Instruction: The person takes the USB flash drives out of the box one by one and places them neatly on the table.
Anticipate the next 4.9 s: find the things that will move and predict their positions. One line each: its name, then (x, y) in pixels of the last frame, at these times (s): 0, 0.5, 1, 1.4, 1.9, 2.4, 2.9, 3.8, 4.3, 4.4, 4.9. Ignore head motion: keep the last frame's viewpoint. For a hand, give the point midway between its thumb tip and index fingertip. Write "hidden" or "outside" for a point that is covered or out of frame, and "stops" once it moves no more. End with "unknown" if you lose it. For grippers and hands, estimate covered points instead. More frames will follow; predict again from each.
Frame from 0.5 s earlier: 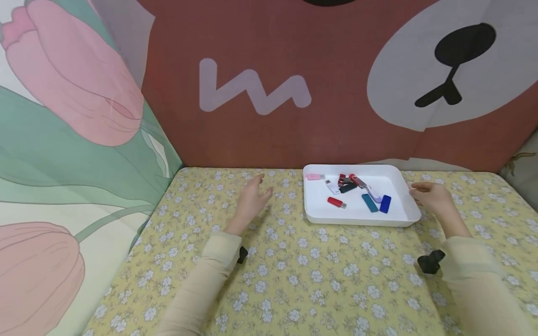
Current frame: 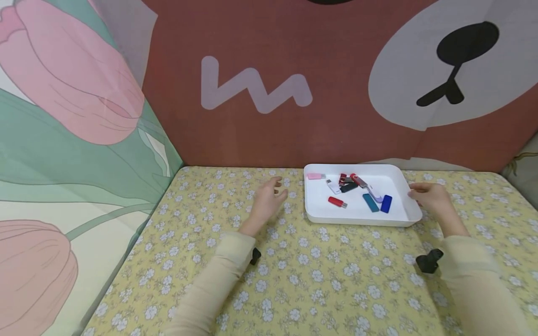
white plastic tray: (361, 195) (361, 194) (360, 197) (359, 198) (359, 202) (357, 206) stops
red USB flash drive: (337, 202) (337, 202) (337, 202) (337, 202) (337, 202) (330, 214) (330, 214) (331, 216) (332, 214) (332, 211) (328, 199)
left hand: (288, 184) (305, 187) (321, 196) (327, 199) (329, 203) (331, 207) (332, 210) (334, 217) (334, 217) (334, 215) (335, 200)
right hand: (413, 189) (413, 188) (413, 191) (412, 194) (413, 196) (409, 199) (405, 199) (405, 193) stops

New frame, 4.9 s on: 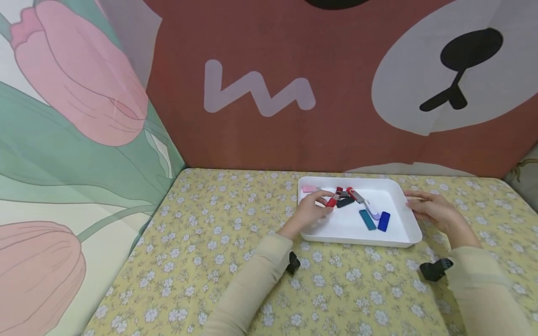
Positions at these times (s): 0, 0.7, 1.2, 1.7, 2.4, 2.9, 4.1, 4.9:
red USB flash drive: (331, 203) (303, 186) (285, 190) (275, 194) (273, 198) stops
left hand: (337, 203) (307, 186) (287, 185) (277, 190) (275, 194) (277, 197) (277, 194) (313, 185)

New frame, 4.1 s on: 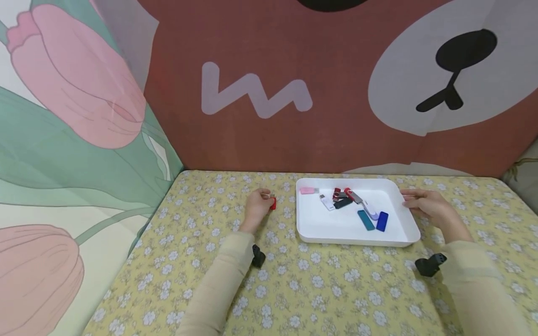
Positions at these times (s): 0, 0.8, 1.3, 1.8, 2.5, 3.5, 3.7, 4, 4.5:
left hand: (275, 195) (311, 186) (330, 189) (332, 194) (329, 200) (327, 204) (327, 203) (329, 204) (330, 208)

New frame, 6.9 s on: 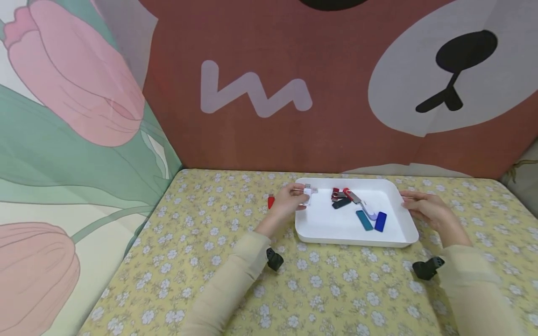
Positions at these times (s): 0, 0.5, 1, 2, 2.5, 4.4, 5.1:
white USB flash drive: (308, 191) (281, 192) (258, 194) (260, 199) (259, 199) hidden (258, 200)
left hand: (311, 192) (283, 188) (259, 190) (262, 197) (262, 198) (274, 181) (309, 183)

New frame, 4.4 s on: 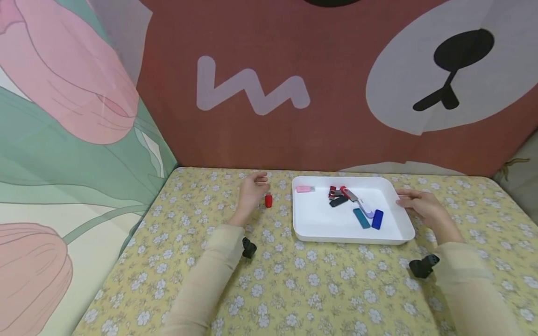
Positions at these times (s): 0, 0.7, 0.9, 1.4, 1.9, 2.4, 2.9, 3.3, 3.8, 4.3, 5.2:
pink USB flash drive: (304, 189) (304, 189) (304, 189) (306, 188) (308, 188) (310, 188) (311, 188) (312, 190) (315, 198) (318, 203) (318, 205)
left hand: (271, 179) (306, 181) (312, 183) (316, 185) (315, 185) (312, 186) (313, 189) (313, 192) (316, 194) (323, 205) (324, 205)

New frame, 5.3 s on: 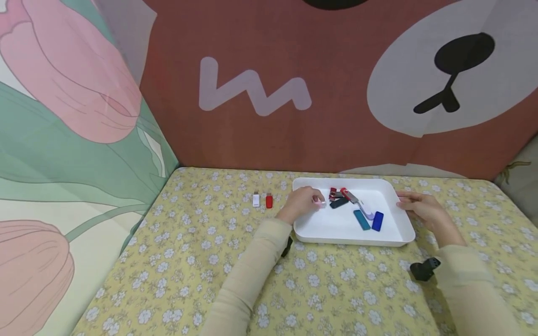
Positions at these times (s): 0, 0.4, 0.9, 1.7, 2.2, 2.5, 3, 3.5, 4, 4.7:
pink USB flash drive: (319, 203) (318, 192) (300, 188) (270, 186) (252, 190) (246, 194) (244, 198) stops
left hand: (324, 204) (324, 192) (304, 184) (272, 180) (254, 183) (248, 188) (246, 192) stops

